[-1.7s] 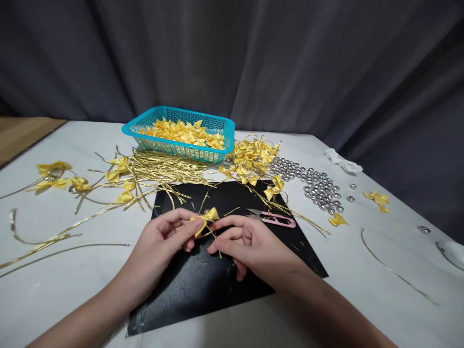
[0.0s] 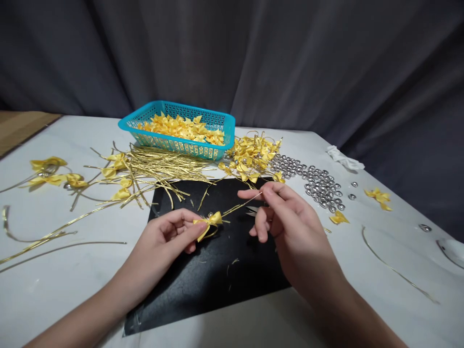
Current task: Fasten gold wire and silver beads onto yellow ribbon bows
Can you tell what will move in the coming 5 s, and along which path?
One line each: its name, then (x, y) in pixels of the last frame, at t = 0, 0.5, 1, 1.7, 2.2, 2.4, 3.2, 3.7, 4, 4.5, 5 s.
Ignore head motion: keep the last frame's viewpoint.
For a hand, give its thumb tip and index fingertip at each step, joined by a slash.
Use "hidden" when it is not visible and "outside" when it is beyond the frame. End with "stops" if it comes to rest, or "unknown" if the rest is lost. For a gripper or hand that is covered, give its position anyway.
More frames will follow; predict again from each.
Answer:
right hand: (262, 185)/(261, 196) (261, 181)/(262, 190) (244, 199)/(244, 193) (238, 205)/(233, 203) (239, 214)/(233, 220) (236, 221)/(232, 233) (221, 220)/(221, 223) (221, 225)/(215, 221) (224, 218)/(224, 222) (233, 206)/(236, 211) (256, 194)/(256, 200)

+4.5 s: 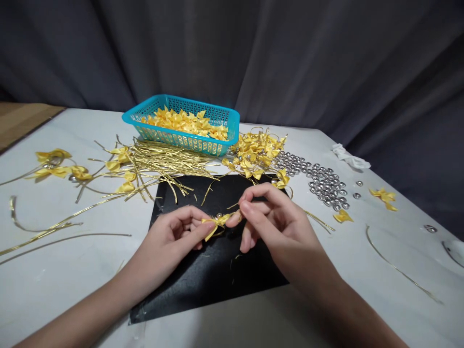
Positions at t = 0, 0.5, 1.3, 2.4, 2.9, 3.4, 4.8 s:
yellow ribbon bow with gold wire and silver bead: (218, 222) (219, 223) (211, 233) (215, 217) stops
left hand: (218, 225)/(214, 232) (218, 223)/(213, 232) (216, 232)/(215, 241) (212, 218)/(212, 226) (213, 219)/(212, 226) (211, 220)/(211, 227) (209, 219)/(208, 223)
right hand: (240, 200)/(242, 206) (264, 189)/(263, 195) (215, 227)/(220, 224) (234, 246)/(234, 258) (229, 225)/(235, 226) (214, 230)/(214, 252) (215, 240)/(216, 257)

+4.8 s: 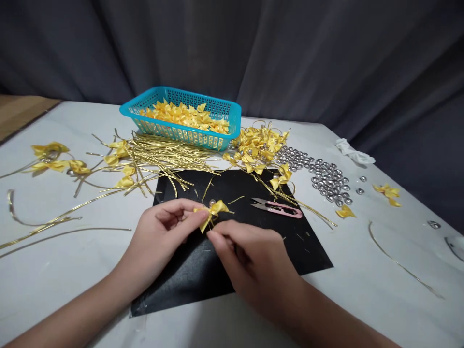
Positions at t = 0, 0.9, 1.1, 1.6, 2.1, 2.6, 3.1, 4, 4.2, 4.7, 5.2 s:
yellow ribbon bow with gold wire and silver bead: (213, 211) (213, 214) (215, 222) (217, 223) (214, 215) (211, 235) (212, 232) (219, 236) (217, 222) (214, 225) (212, 231)
left hand: (210, 214)/(208, 218) (211, 219)/(207, 223) (215, 222)/(212, 230) (218, 223)/(213, 233) (214, 218)/(210, 223) (218, 238)/(212, 248) (220, 233)/(213, 243) (221, 234)/(215, 244) (215, 221)/(210, 230) (217, 226)/(210, 232) (219, 233)/(215, 237)
right hand: (215, 234)/(216, 251) (225, 218)/(225, 229) (228, 224)/(221, 230) (222, 226)/(222, 220) (222, 217)/(220, 224) (227, 234)/(212, 236) (221, 222)/(219, 226) (224, 218)/(223, 225) (216, 229)/(226, 227) (226, 222)/(222, 228) (218, 222)/(219, 227)

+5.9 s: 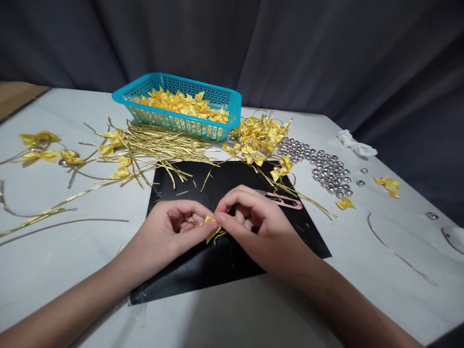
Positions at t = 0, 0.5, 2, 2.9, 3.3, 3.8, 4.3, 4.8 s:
yellow ribbon bow with gold wire and silver bead: (214, 226) (216, 212) (208, 211) (207, 224) (210, 223) (214, 234) (223, 237) (221, 235)
left hand: (221, 223)/(217, 231) (216, 213)/(211, 219) (212, 208)/(205, 218) (215, 227)/(208, 235) (217, 225)/(209, 234) (217, 238)/(211, 245) (220, 243)/(215, 248) (221, 239)/(214, 246)
right hand: (221, 216)/(218, 223) (219, 221)/(229, 223) (221, 215)/(212, 220) (219, 223)/(208, 226) (220, 218)/(208, 219) (216, 221)/(206, 218) (217, 220)/(217, 220) (219, 229)/(219, 214)

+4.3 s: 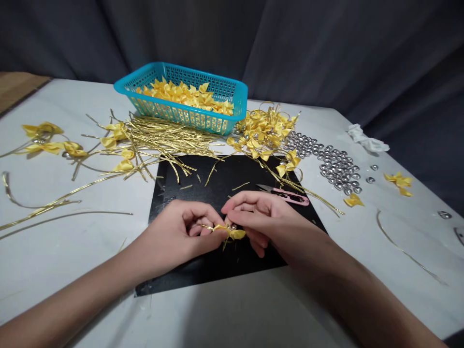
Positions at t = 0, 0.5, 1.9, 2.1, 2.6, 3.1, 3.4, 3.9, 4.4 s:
yellow ribbon bow with gold wire and silver bead: (229, 232) (228, 230) (218, 210) (217, 210) (218, 205) (217, 216) (222, 224) (222, 228) (227, 234)
left hand: (226, 238)/(221, 243) (227, 234)/(220, 241) (223, 207)/(217, 221) (222, 208)/(215, 220) (216, 205)/(212, 215) (223, 219)/(215, 227) (226, 228)/(219, 232) (224, 229)/(219, 236) (221, 236)/(220, 240)
right hand: (224, 214)/(224, 215) (226, 224)/(225, 209) (244, 218)/(247, 227) (238, 221)/(242, 228) (224, 213)/(224, 220) (231, 214)/(227, 222) (227, 218)/(232, 227) (229, 219)/(236, 230) (226, 225)/(232, 229)

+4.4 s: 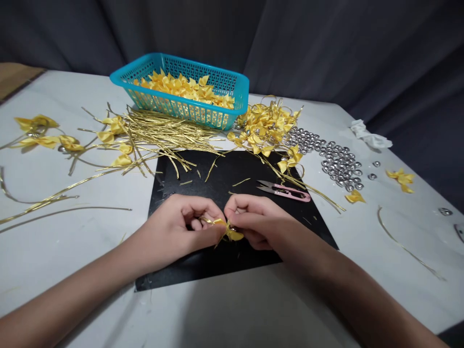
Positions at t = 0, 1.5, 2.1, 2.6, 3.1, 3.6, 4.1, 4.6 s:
yellow ribbon bow with gold wire and silver bead: (228, 229) (223, 212) (224, 215) (224, 216) (226, 216) (227, 213) stops
left hand: (222, 231)/(221, 236) (224, 212)/(218, 220) (227, 218)/(222, 223) (228, 217)/(221, 223) (228, 218)/(221, 223) (229, 212)/(219, 223) (228, 209)/(221, 219) (229, 209)/(223, 217)
right hand: (227, 221)/(233, 225) (224, 200)/(229, 208) (222, 211)/(231, 212) (221, 210)/(229, 213) (221, 205)/(228, 209) (224, 197)/(225, 205) (236, 186)/(234, 197) (232, 194)/(226, 208)

